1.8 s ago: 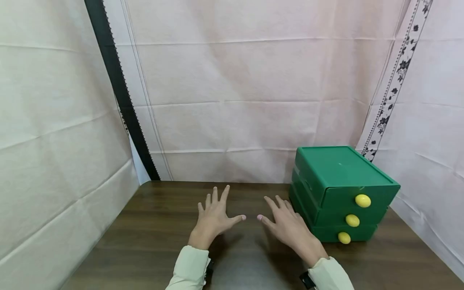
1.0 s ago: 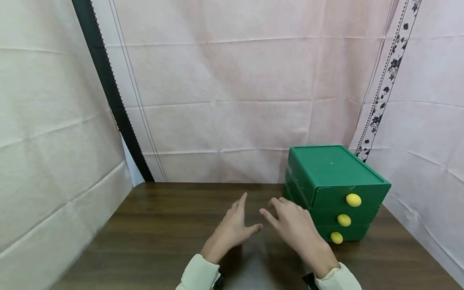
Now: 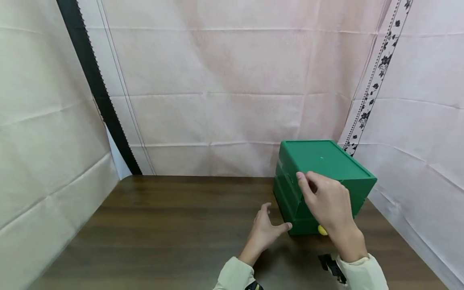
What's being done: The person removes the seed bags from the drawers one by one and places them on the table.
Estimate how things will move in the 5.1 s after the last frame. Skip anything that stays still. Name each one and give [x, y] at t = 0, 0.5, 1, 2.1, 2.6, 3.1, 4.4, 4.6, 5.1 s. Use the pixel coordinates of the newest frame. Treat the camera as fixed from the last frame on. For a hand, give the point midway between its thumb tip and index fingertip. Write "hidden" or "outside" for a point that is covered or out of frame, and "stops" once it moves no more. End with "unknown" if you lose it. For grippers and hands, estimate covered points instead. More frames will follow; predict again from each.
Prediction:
green three-drawer cabinet: [319, 171] [319, 171] [319, 171] [321, 184] [316, 184] [304, 189] [255, 194] [250, 193] [250, 193]
green drawer with yellow knob: [314, 227] [314, 227] [314, 227] [322, 227] [319, 228] [307, 234] [252, 239] [249, 238] [248, 238]
left hand: [280, 212] [290, 211] [293, 207] [292, 202] [288, 201] [274, 202] [220, 201] [216, 202] [214, 204]
right hand: [303, 186] [346, 169] [366, 167] [360, 175] [354, 173] [341, 176] [283, 181] [278, 180] [279, 180]

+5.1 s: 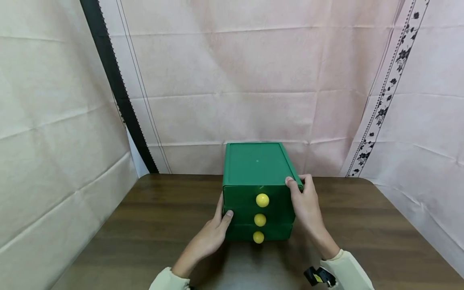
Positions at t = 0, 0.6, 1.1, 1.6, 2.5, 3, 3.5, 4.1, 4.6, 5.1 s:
green drawer with yellow knob: [259, 233] [259, 231] [256, 232] [257, 231] [258, 231] [257, 229] [257, 229] [253, 230] stops
left hand: [226, 200] [217, 178] [223, 161] [226, 163] stops
right hand: [290, 177] [290, 177] [289, 178] [289, 178] [290, 175] [290, 179] [268, 221] [259, 251] [257, 243] [256, 247]

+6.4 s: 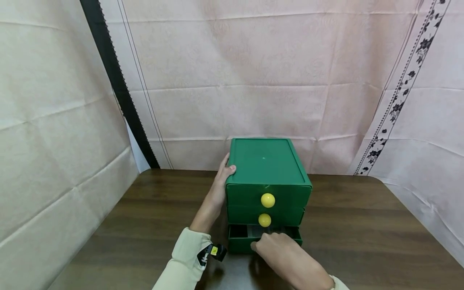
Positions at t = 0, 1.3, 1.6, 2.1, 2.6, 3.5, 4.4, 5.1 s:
green drawer with yellow knob: [257, 240] [258, 247] [258, 247] [258, 249] [258, 250] [265, 254] [266, 260] [267, 265]
right hand: [261, 257] [261, 273] [262, 272] [261, 273] [260, 278] outside unknown

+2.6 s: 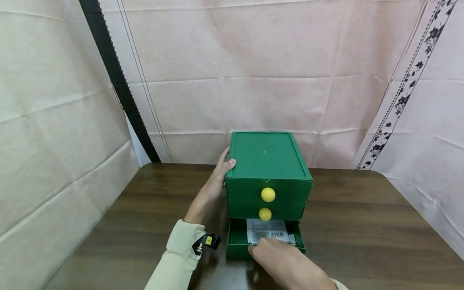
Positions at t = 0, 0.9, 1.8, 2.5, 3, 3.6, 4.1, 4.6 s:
green drawer with yellow knob: [257, 244] [264, 249] [266, 254] [267, 260] stops
white seed bag with printed text: [267, 230] [267, 230] [267, 230] [267, 230] [267, 230] [267, 230] [267, 230] [265, 244]
right hand: [259, 272] outside unknown

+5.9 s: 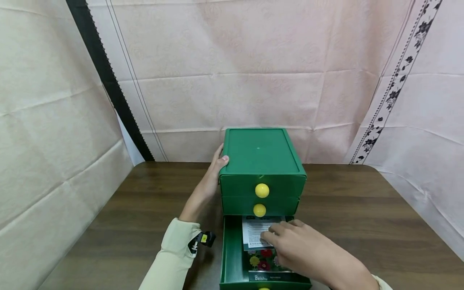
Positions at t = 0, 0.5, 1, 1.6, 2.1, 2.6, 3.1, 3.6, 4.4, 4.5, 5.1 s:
white seed bag with printed text: [258, 231] [250, 228] [252, 230] [261, 238] [279, 241] [311, 248] [334, 236] [351, 215] [321, 203] [318, 200] [311, 200]
right hand: [268, 251] [262, 238] [264, 236] [272, 240] [291, 240] [316, 279] [346, 281] [364, 236] [328, 208] [324, 205] [317, 202]

